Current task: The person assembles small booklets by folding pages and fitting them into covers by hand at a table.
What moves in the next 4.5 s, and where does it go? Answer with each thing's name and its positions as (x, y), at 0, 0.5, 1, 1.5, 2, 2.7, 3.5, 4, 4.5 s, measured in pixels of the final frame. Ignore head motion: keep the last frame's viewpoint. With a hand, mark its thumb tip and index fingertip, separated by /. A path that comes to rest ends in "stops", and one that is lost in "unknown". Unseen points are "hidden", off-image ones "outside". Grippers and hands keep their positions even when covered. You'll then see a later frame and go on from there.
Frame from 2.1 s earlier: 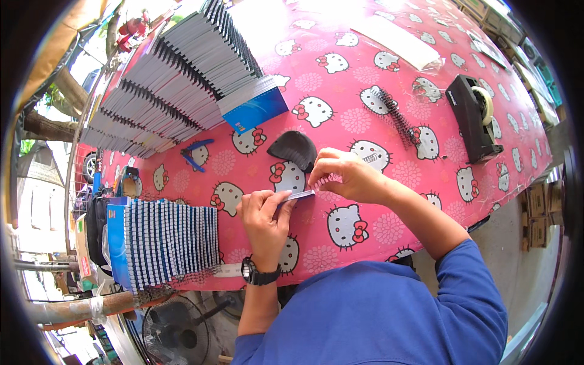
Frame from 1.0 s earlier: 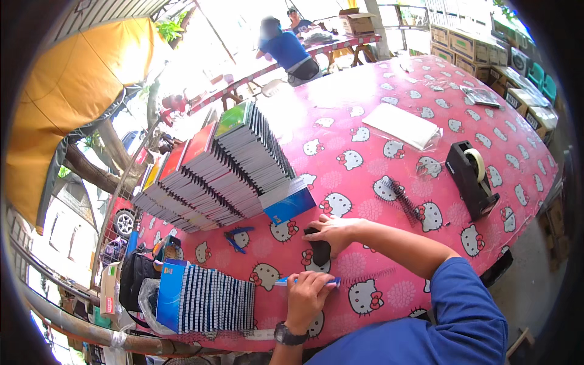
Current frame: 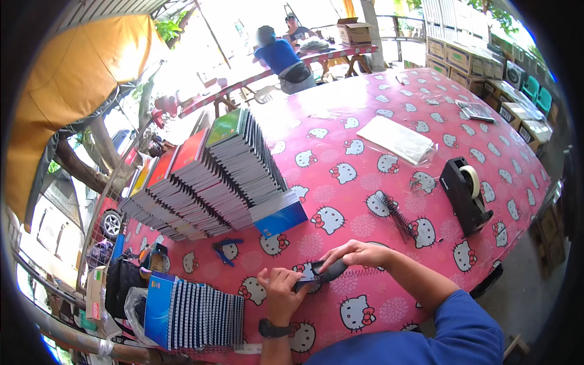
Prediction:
blue notebook: (297, 279) (295, 278) (302, 278) (306, 276) (301, 281) (270, 325) (143, 305) (159, 305) (150, 305)
curved black rubber pad: (331, 268) (321, 269) (313, 272) (302, 256) (319, 254) stops
black spiral coil: (354, 273) (342, 277) (311, 290) (297, 283) (277, 283) (194, 313) (122, 328) (158, 324) (154, 326)
left hand: (308, 283)/(302, 275) (298, 278)/(261, 259) (305, 277)/(287, 270) (309, 277)/(292, 267) (308, 272)/(292, 266) (277, 310)/(260, 307) (149, 318)/(143, 316) (136, 311)/(140, 297) outside
right hand: (338, 264)/(324, 266) (333, 265)/(319, 266) (332, 264)/(316, 268) (304, 258)/(301, 250) (295, 278)/(287, 260) (272, 316)/(266, 308) (168, 281)/(160, 255) (160, 267)/(163, 256) (283, 199)/(280, 195)

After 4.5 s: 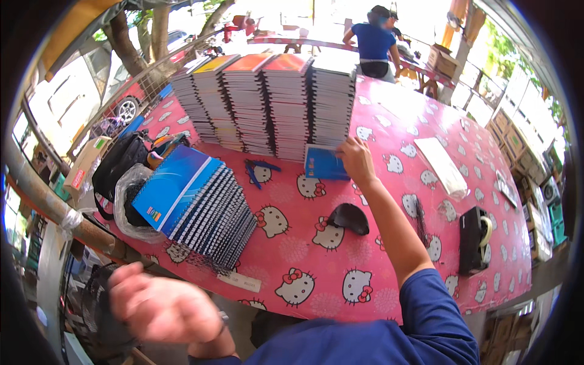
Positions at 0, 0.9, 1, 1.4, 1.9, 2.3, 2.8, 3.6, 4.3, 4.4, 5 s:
blue notebook: (327, 165) (331, 243) (330, 244) (331, 245) (330, 245) (312, 244) (314, 246) (321, 248) (327, 245) (327, 248) (331, 244)
curved black rubber pad: (349, 218) (349, 218) (349, 218) (349, 218) (349, 218) (349, 218) (328, 224) (367, 238) (355, 238) (365, 251) (342, 229)
black spiral coil: hidden (415, 206) (414, 208) (368, 242) (364, 251) (368, 259) (364, 266) (360, 276) (366, 265) (350, 255) (347, 248)
left hand: (177, 300)/(142, 293) (326, 246)/(329, 236) (326, 247)/(328, 237) (328, 246)/(332, 240) (330, 248)/(332, 242) (346, 260)/(341, 250) (343, 264)/(343, 253) (329, 259)/(329, 250) (334, 254)/(339, 229) (334, 257)/(338, 227) (331, 247)/(316, 229)
right hand: (339, 155)/(338, 150) (407, 213)/(410, 212) (411, 211)/(411, 208) (359, 248)/(358, 240) (358, 251)/(355, 245) (358, 235)/(353, 219) (345, 247)/(333, 221) (374, 247)/(360, 235) (365, 247)/(355, 239) (368, 249)/(355, 239) (347, 236)/(343, 227)

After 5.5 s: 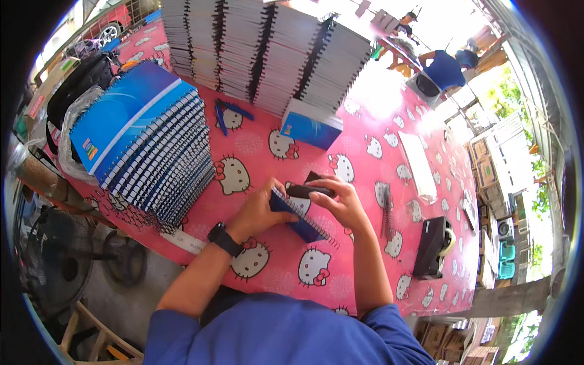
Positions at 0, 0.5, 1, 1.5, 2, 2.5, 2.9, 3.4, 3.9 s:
blue notebook: (297, 217) (310, 204) (299, 221) (296, 244) (270, 231) (124, 111) (127, 114) (142, 92) (142, 92)
curved black rubber pad: (308, 189) (328, 187) stops
black spiral coil: (308, 219) (313, 202) (313, 210) (313, 222) (313, 240) (114, 84) hidden hidden hidden
left hand: (295, 218)/(283, 195) (304, 213)/(299, 196) (291, 212)/(286, 197) (281, 218)/(277, 211) (255, 239)/(234, 202) (90, 114)/(93, 110) (76, 108)/(104, 100) unknown
right hand: (311, 198)/(310, 183) (299, 210)/(310, 188) (302, 213)/(309, 199) (289, 227)/(300, 212) (296, 198)/(302, 184) (179, 69)/(190, 70) (179, 72)/(195, 75) (307, 121)/(311, 116) (322, 121)/(325, 120)

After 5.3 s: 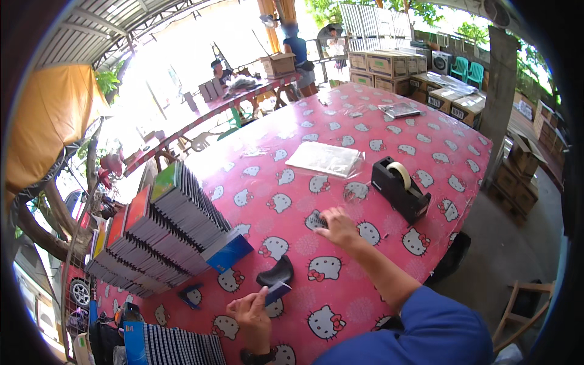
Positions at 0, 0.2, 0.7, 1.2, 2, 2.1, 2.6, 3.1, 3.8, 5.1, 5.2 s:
blue notebook: (271, 295) (280, 297) (278, 300) (274, 302) (275, 304) (275, 304) (274, 305) (276, 305) (266, 308) (281, 306) (281, 307)
curved black rubber pad: (276, 273) (276, 273) (276, 273) (276, 273) (276, 273) (276, 273) (276, 273) (276, 273) (274, 277) (305, 293) (298, 292)
black spiral coil: (322, 221) (324, 222) (324, 220) (290, 285) (291, 292) (291, 292) (292, 294) (297, 293) (325, 294) (321, 297) (320, 299)
left hand: (260, 302)/(265, 293) (273, 301)/(281, 291) (278, 300)/(277, 293) (278, 301)/(272, 297) (282, 302)/(276, 299) (283, 302)/(277, 299) (284, 303)/(279, 300) (286, 303)/(277, 296) (295, 305)/(287, 298) (284, 306)/(277, 304) (284, 306)/(277, 302)
right hand: (320, 227)/(322, 217) (326, 230)/(327, 222) (326, 223)/(322, 210) (288, 290)/(277, 285) (287, 300)/(282, 296) (287, 298)/(282, 293) (292, 299)/(285, 295) (294, 300)/(280, 288) (289, 290)/(264, 271) (307, 289)/(294, 288) (306, 286)/(294, 285)

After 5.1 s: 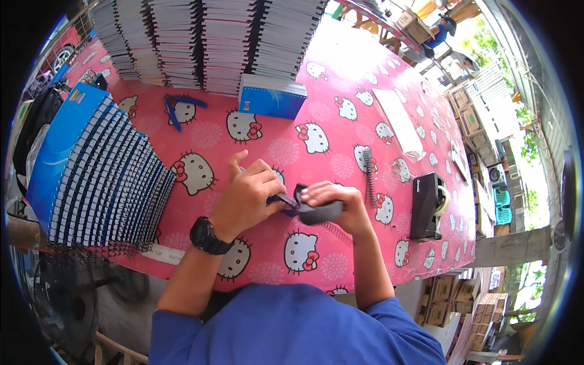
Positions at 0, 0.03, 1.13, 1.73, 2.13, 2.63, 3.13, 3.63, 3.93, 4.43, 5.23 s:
blue notebook: (278, 200) (278, 200) (285, 190) (288, 190) (284, 188) (294, 145) (307, 155) (310, 170) (313, 172) (310, 177) (316, 167)
curved black rubber pad: (318, 210) (310, 201) (309, 175) (287, 169) (315, 153) stops
black spiral coil: (328, 227) (323, 227) (299, 190) (301, 191) (285, 170) hidden hidden hidden hidden hidden hidden
left hand: (281, 202)/(281, 195) (280, 202)/(282, 193) (279, 189)/(265, 171) (279, 189)/(266, 171) (288, 189)/(270, 169) (298, 140)/(287, 125) (295, 133)/(291, 124) (299, 129)/(292, 122) (308, 139)/(296, 129) (303, 140)/(291, 126) (303, 141)/(295, 106)
right hand: (316, 205)/(312, 195) (315, 201)/(310, 190) (316, 188)/(307, 172) (303, 176)/(289, 163) (285, 184)/(288, 159) (303, 136)/(308, 116) (311, 140)/(318, 128) (318, 143)/(322, 132) (313, 156)/(316, 135) (306, 158)/(313, 131) (315, 157)/(319, 136)

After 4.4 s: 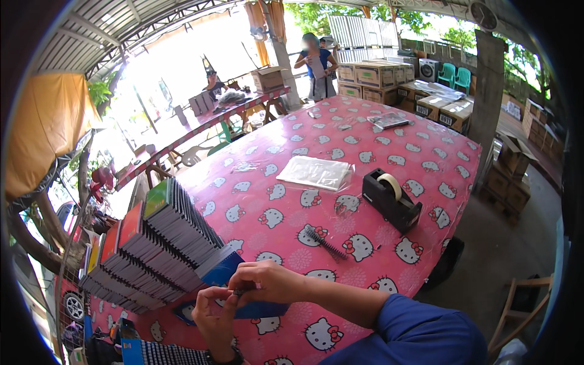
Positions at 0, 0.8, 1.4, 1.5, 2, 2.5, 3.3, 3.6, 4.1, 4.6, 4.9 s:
blue notebook: (255, 308) (249, 303) (249, 303) (249, 303) (250, 304) (250, 304) (249, 301) (250, 304) (248, 304) (243, 300) (229, 312)
black spiral coil: hidden hidden hidden hidden hidden hidden hidden hidden hidden (246, 293) (232, 304)
left hand: (234, 295)/(224, 293) (233, 297)/(211, 288) (232, 297)/(209, 289) (232, 297)/(209, 289) (233, 295)/(211, 289) (232, 295)/(211, 288) (230, 291)/(226, 288) (227, 292)/(227, 288) (229, 291)/(225, 289) (211, 298)/(208, 296) (201, 306)/(199, 304)
right hand: (240, 303)/(232, 288) (242, 301)/(232, 291) (241, 300)/(233, 290) (241, 300)/(233, 289) (240, 298)/(233, 287) (239, 298)/(232, 286) (238, 297)/(234, 285) (238, 298)/(233, 285) (236, 298)/(233, 285) (263, 222)/(264, 191) (375, 106)/(380, 86)

